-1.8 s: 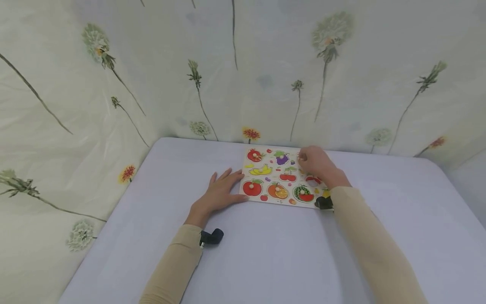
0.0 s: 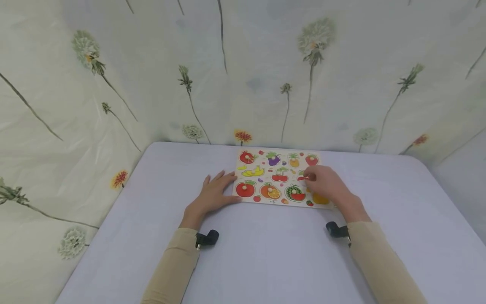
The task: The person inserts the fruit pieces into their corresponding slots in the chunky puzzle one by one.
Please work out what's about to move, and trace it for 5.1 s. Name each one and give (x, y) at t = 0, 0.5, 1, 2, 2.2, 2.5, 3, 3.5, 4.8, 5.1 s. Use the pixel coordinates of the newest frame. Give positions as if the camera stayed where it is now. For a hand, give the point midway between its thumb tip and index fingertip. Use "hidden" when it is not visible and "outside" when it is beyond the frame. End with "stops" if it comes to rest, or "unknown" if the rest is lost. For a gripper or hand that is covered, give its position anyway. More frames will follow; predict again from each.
red radish puzzle piece: hidden hidden hidden (343, 206) (343, 206) (343, 205) (343, 206) (343, 206) (336, 200) (333, 199)
right hand: (311, 179) (319, 183) (326, 188) (341, 195) (346, 197) (348, 203) (348, 205) (349, 204) (341, 199) (340, 197)

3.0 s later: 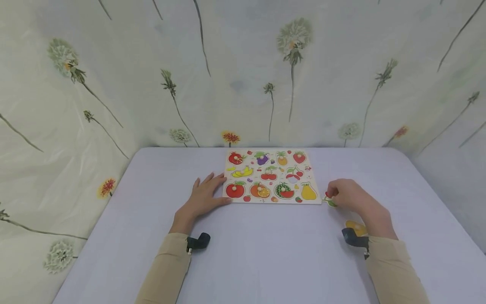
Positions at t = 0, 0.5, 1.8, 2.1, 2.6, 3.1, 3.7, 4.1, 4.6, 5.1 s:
red radish puzzle piece: (331, 200) (331, 200) (324, 195) (322, 194) (314, 192) (304, 186) (298, 178) (293, 175) stops
right hand: (336, 199) (336, 198) (329, 194) (327, 192) (322, 190) (312, 184) (304, 178) (301, 174) stops

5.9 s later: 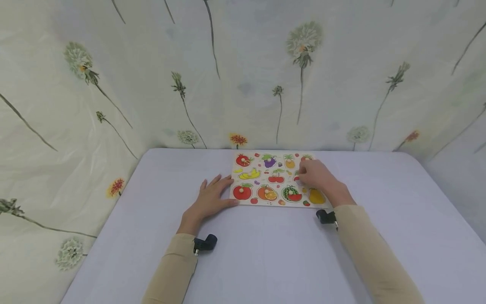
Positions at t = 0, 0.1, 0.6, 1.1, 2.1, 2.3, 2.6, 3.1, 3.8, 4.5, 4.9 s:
right hand: (306, 176) (307, 177) (307, 177) (312, 182) (328, 195) (331, 199) (337, 202) (346, 213) (363, 226) (373, 233) (371, 229)

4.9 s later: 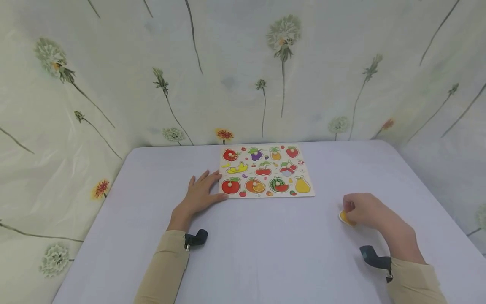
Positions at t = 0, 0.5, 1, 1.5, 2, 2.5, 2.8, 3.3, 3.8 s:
yellow pear puzzle piece: (346, 217) (336, 208) (321, 199) (310, 193) (304, 188) (300, 186) stops
right hand: (353, 213) (342, 205) (326, 197) (317, 192) (312, 187) (308, 185) stops

